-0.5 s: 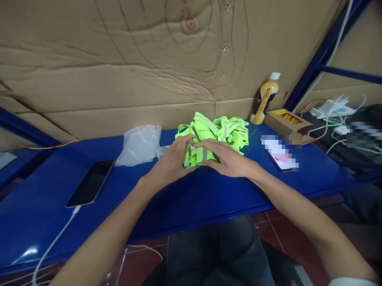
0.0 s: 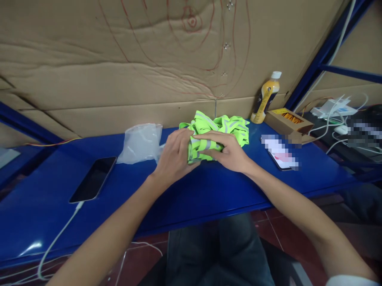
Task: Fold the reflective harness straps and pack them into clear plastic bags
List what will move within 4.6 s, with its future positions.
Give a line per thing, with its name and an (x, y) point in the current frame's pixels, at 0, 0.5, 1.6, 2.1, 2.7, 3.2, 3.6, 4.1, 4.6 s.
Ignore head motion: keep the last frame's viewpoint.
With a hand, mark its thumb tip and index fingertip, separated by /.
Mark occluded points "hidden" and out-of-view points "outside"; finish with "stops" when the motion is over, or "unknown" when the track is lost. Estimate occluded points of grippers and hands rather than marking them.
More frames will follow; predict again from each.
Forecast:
neon green reflective harness: (201, 149) (198, 156) (203, 153) (197, 146) (198, 152) (199, 151) (200, 151) (201, 157) (195, 148)
clear plastic zip bag: (185, 153) (179, 160) (186, 156) (182, 150) (178, 155) (180, 153) (179, 154) (181, 158) (184, 152)
left hand: (201, 158)/(196, 134) (199, 165)/(201, 140) (199, 162)/(197, 139) (198, 156)/(190, 132) (201, 156)/(193, 134) (198, 160)/(193, 131) (202, 158)/(197, 131) (197, 159)/(202, 142) (199, 156)/(193, 136)
right hand: (200, 151)/(192, 141) (200, 152)/(191, 150) (202, 146)/(199, 143) (202, 149)/(193, 130) (202, 151)/(190, 142) (197, 156)/(196, 145) (196, 154)/(192, 144) (193, 160)/(189, 153) (189, 154)/(195, 150)

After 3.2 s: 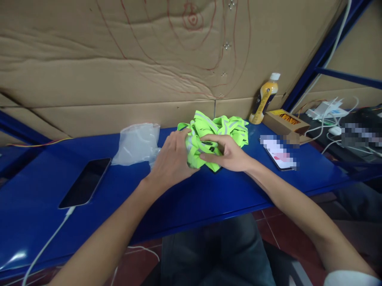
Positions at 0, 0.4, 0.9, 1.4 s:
left hand: (199, 160)/(194, 132) (203, 158)/(199, 131) (197, 160)/(202, 142) (199, 157)/(194, 136)
right hand: (199, 157)/(197, 146) (197, 155)/(193, 144) (194, 160)/(190, 153) (191, 155)/(195, 151)

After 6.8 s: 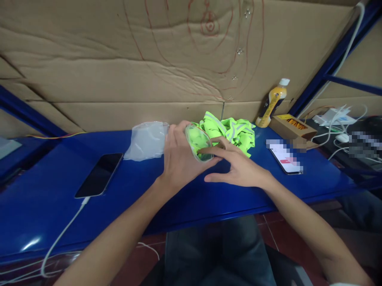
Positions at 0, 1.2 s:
right hand: (203, 179)/(200, 153) (197, 276)/(207, 282)

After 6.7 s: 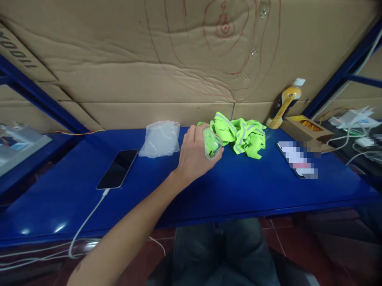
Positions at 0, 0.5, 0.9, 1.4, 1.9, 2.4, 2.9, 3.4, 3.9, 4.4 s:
neon green reflective harness: (210, 141) (210, 142) (208, 141) (208, 142) (211, 160) (210, 159) (214, 161) (214, 161) (214, 163) (210, 161)
clear plastic zip bag: (209, 143) (209, 144) (207, 142) (209, 139) (211, 155) (210, 154) (214, 156) (213, 156) (214, 158) (211, 156)
left hand: (219, 148)/(210, 128) (219, 148)/(210, 128) (223, 151)/(204, 124) (224, 153)/(205, 115) (214, 134)/(210, 135) (208, 129)/(206, 135) (211, 134)/(212, 140) (211, 133)/(211, 137) (218, 136)/(216, 140) (212, 134)/(211, 137)

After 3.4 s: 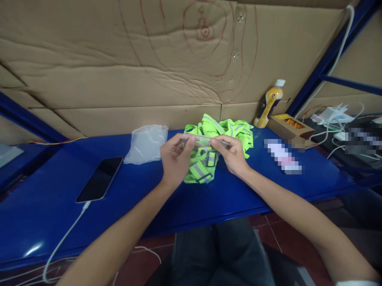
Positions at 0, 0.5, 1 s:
left hand: (196, 136)/(197, 140) (204, 139)/(202, 143) (198, 137)/(198, 140)

